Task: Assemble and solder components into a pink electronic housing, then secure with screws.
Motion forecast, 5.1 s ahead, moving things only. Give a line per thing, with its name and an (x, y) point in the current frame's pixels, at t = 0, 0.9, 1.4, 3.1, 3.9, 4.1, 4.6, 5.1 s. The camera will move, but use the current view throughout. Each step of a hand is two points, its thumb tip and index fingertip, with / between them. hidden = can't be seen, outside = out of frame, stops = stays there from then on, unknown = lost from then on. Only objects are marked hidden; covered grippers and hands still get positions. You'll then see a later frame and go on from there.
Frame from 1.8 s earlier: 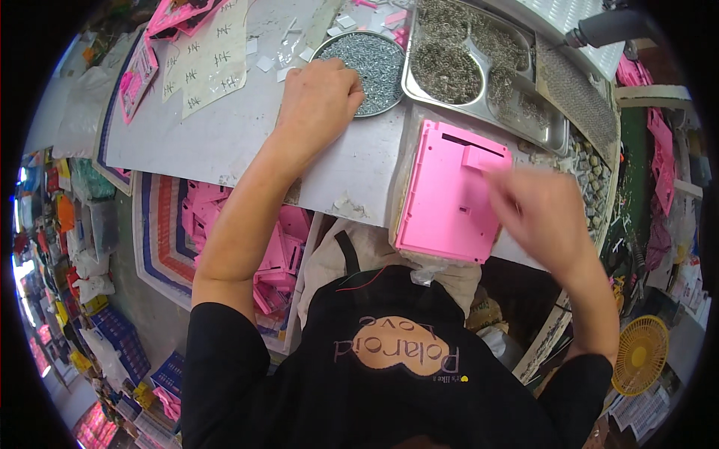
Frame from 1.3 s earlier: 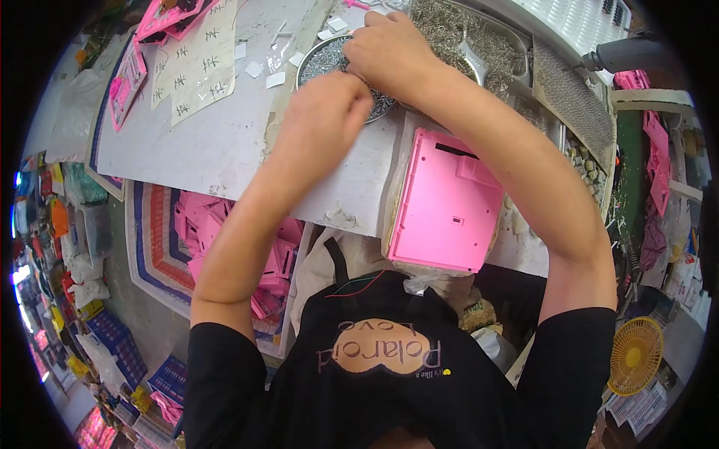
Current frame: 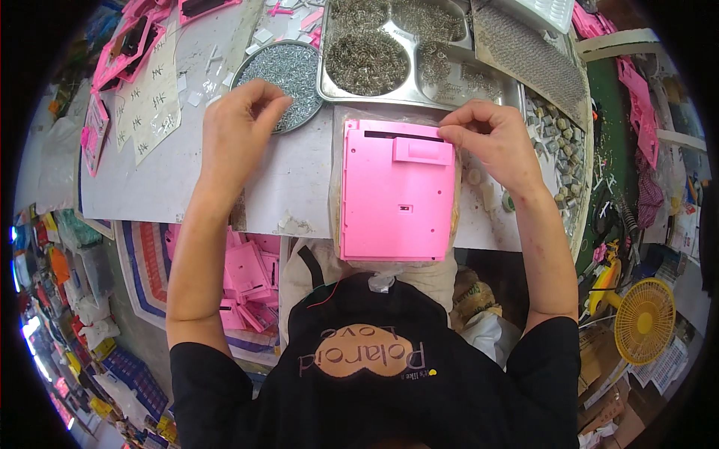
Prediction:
grey electric screwdriver: outside outside hidden hidden (610, 293) (597, 284) (596, 272) (588, 324)
small silver screw: hidden (425, 267) (441, 191) hidden hidden hidden hidden hidden
small silver screw: hidden hidden hidden hidden (423, 234) (426, 250) (441, 265) hidden
left hand: (282, 104)/(277, 104) (412, 270)/(417, 232) (269, 94)/(260, 93) (270, 81)/(258, 83) (405, 239)/(411, 228) (402, 247)/(406, 236) (376, 206)/(375, 199) (435, 273)/(429, 271)
right hand: (444, 131)/(444, 128) (427, 262)/(429, 253) (452, 196)/(456, 190) unknown

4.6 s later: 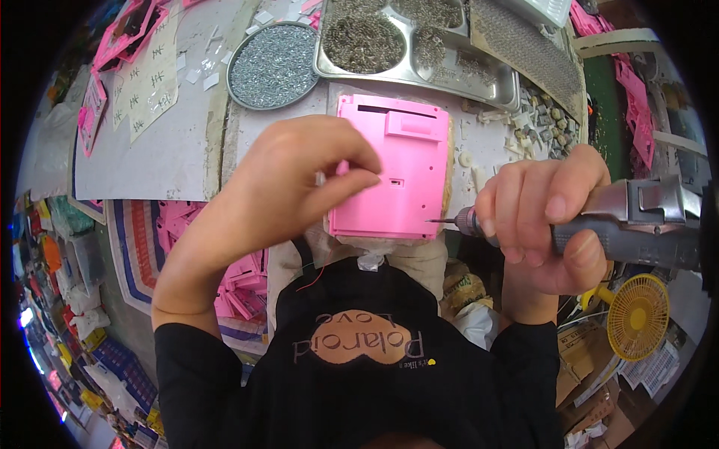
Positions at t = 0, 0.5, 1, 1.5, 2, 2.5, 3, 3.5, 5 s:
grey electric screwdriver: (595, 224) (583, 275) (591, 289) (515, 303) (467, 254) (425, 91) outside outside (249, 5)
left hand: (366, 176)/(365, 168) (426, 250)/(419, 246) (422, 242)/(414, 245) (390, 204)/(384, 199) (390, 203)/(386, 198) (391, 205)/(386, 200) (390, 210)/(391, 201) (394, 202)/(398, 192) (268, 77)/(264, 86)
right hand: (590, 253)/(557, 200) (589, 320)/(582, 269) (592, 338)/(589, 288) (461, 304)/(482, 283) (454, 286)/(476, 263) (508, 243)/(520, 217) (521, 89)/(523, 95) (605, 163)/(566, 108) (342, 29)/(356, 35)

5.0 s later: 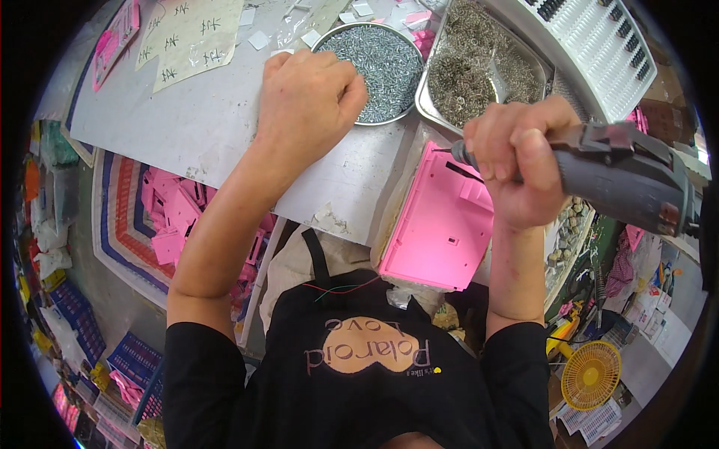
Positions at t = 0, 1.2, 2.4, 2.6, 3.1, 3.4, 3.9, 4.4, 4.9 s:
grey electric screwdriver: (590, 174) (581, 287) (550, 364) (541, 361) (466, 392) (584, 368) (608, 307) (607, 311) (580, 335)
left hand: (358, 83)/(347, 88) (405, 206)/(412, 197) (398, 250)/(402, 246) (390, 257)/(408, 243) (390, 255)/(422, 240) (397, 253)/(430, 238) (432, 249)/(466, 234) (435, 249)/(466, 235) (442, 246)/(470, 225)
right hand: (523, 131)/(522, 135) (578, 303)/(553, 255) (521, 395)/(517, 341) (510, 390)/(506, 339) (389, 361)/(409, 347) (557, 371)/(550, 347) (582, 278)/(582, 267) (583, 276)/(577, 264) (546, 321)/(545, 309)

